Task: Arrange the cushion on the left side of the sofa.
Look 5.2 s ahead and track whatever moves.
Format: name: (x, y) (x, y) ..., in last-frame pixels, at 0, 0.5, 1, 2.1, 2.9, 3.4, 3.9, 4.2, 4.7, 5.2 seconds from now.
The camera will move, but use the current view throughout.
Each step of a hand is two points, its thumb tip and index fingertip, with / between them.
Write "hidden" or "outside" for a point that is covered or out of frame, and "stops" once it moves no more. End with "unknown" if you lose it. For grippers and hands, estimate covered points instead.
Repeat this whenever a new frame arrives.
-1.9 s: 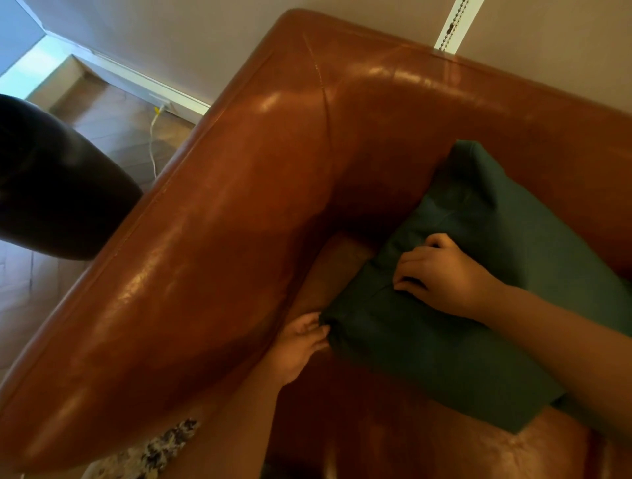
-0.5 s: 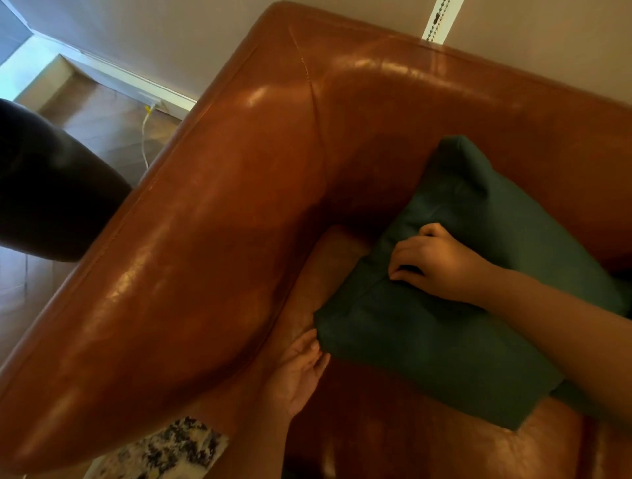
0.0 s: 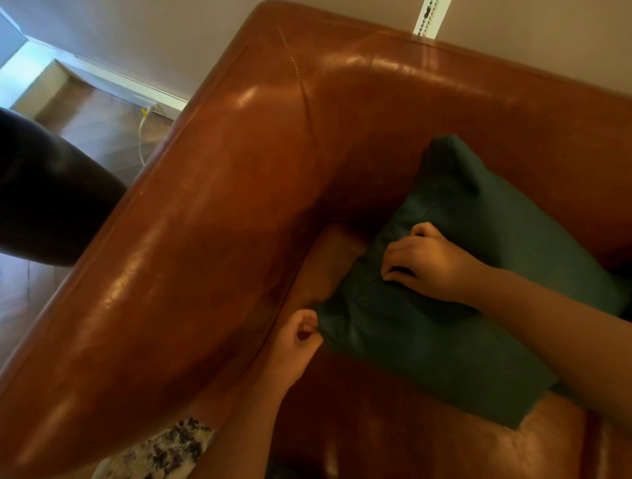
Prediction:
dark green square cushion: (474, 293) (470, 288) (464, 287) (446, 290) (434, 290) (423, 291) (455, 252) (449, 254) (452, 259) (443, 262)
left hand: (324, 332)/(323, 321) (322, 321)/(327, 314) (307, 321)/(312, 318) (398, 272)/(381, 238) (351, 179)/(334, 156) (337, 170)/(332, 170) (329, 119)/(330, 122) (329, 126)/(331, 122) (315, 131)/(329, 131) (341, 198)/(344, 181)
right hand: (386, 275)/(387, 280) (323, 314)/(323, 298) (324, 293)/(314, 293) (487, 285)/(496, 253) (557, 247)/(572, 226) (571, 244)/(571, 237) outside outside outside (593, 269)/(588, 264)

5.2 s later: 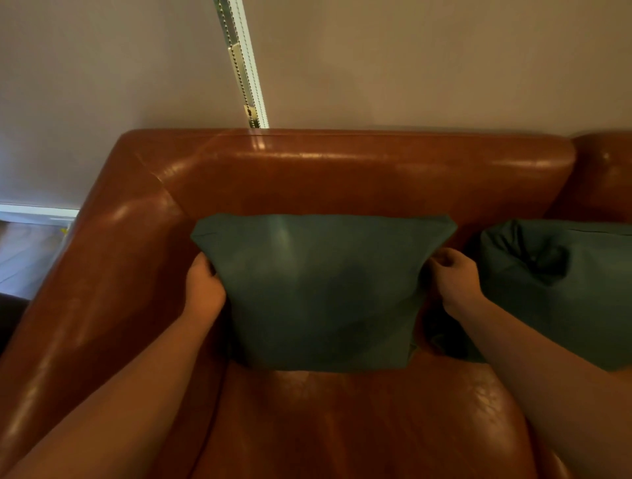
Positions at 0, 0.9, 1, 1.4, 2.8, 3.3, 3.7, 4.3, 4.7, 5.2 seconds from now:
dark green square cushion: (321, 289) (320, 289) (321, 290) (316, 289) (342, 288) (345, 284) (349, 285) (333, 290) stops
left hand: (225, 266)/(224, 251) (196, 282)/(209, 266) (212, 295)/(220, 274) (224, 290)/(222, 276) (424, 224)/(422, 215) (409, 205)/(410, 208) (425, 212)/(423, 214) (456, 214)/(448, 217) (429, 193)/(424, 198) (429, 191)/(422, 195)
right hand: (427, 256)/(425, 253) (449, 276)/(446, 268) (433, 291)/(430, 277) (424, 285)/(420, 282) (435, 251)/(439, 249) (446, 255)/(444, 256) (441, 327)/(435, 324) (411, 328)/(410, 319) (413, 350)/(413, 347) (417, 353)/(415, 357)

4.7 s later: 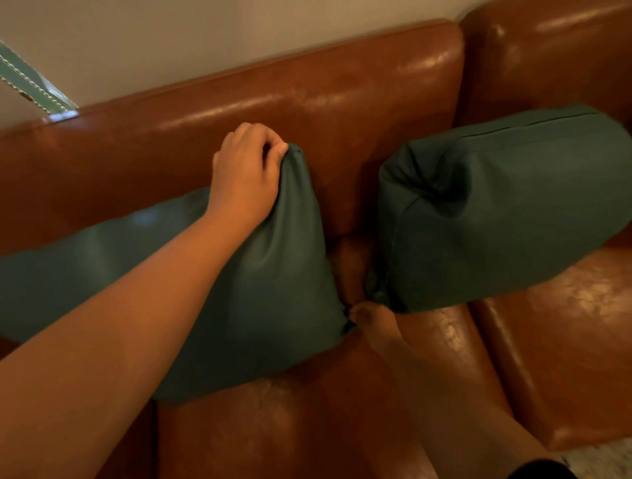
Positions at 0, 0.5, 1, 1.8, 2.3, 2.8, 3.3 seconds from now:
dark green square cushion: (215, 291) (217, 295) (220, 297) (206, 300) (206, 300) (206, 301) (183, 310)
left hand: (279, 142)/(278, 151) (282, 140)/(280, 147) (293, 145)/(291, 152) (254, 142)/(257, 147) outside (35, 280)/(29, 267) outside
right hand: (353, 320)/(350, 318) (359, 321)/(356, 327) (358, 333)/(356, 310) (368, 309)/(360, 298) (315, 180)/(317, 166) (323, 180)/(324, 163) (317, 210)/(331, 183)

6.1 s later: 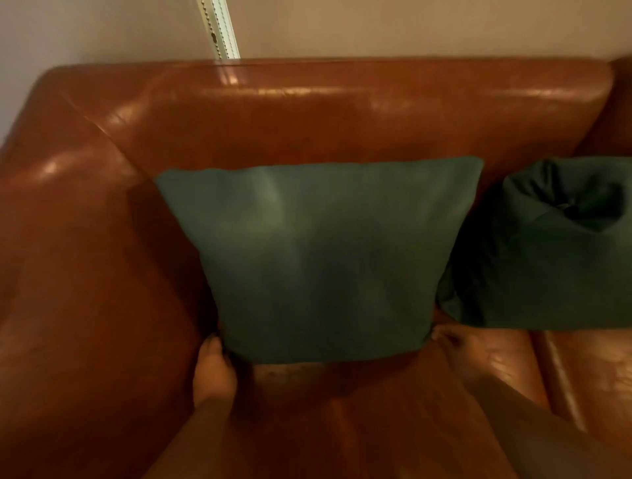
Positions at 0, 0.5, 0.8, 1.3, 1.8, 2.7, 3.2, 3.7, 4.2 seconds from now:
dark green square cushion: (324, 259) (325, 260) (306, 249) (288, 239) (298, 244) (334, 254) (342, 252) (338, 255) (331, 256)
left hand: (218, 359)/(220, 347) (421, 378)/(411, 378) (451, 312)/(449, 311) (430, 293)/(429, 294) (432, 318)/(439, 317) (226, 367)/(220, 355) (226, 364)/(219, 330) (209, 348)/(217, 341) (217, 257)/(191, 241)

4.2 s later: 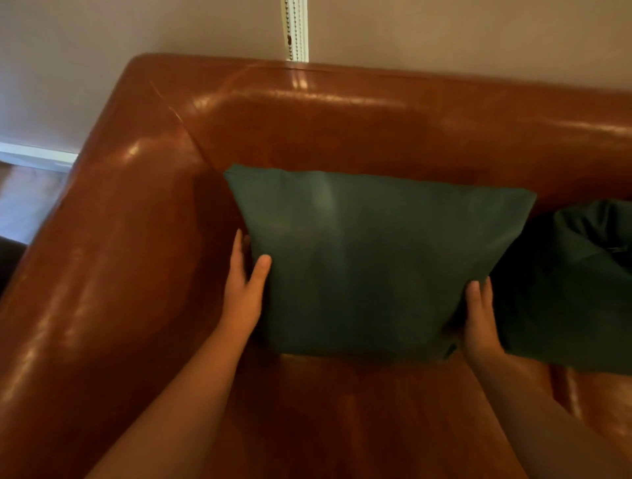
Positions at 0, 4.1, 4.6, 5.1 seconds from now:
dark green square cushion: (367, 262) (352, 269) (354, 271) (360, 271)
left hand: (268, 250)/(243, 231) (426, 205)/(418, 209) (426, 206)/(418, 209) (239, 178)/(224, 154)
right hand: (473, 279)/(480, 260) (438, 353)/(437, 344) (449, 352)/(447, 352) (505, 256)/(497, 250)

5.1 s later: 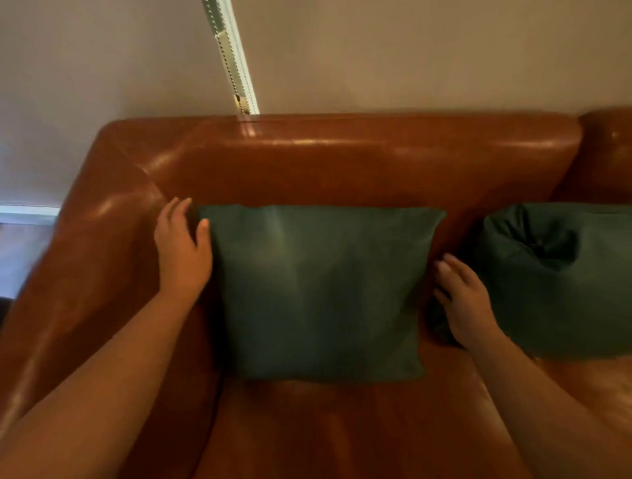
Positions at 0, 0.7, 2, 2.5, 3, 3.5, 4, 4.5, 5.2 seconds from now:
left hand: (202, 220)/(188, 201) (195, 203)/(204, 210) (200, 247)/(202, 233) (207, 265)/(208, 247) (198, 264)/(199, 254) (186, 264)/(187, 263) (182, 269)/(182, 265) (164, 215)/(168, 216) (159, 214)/(158, 209)
right hand: (439, 262)/(436, 257) (460, 205)/(444, 213) (408, 240)/(400, 229) (408, 245)/(401, 235) (402, 246)/(396, 237) (399, 258)/(394, 245) (435, 248)/(429, 252) (429, 197)/(429, 197) (462, 202)/(458, 193)

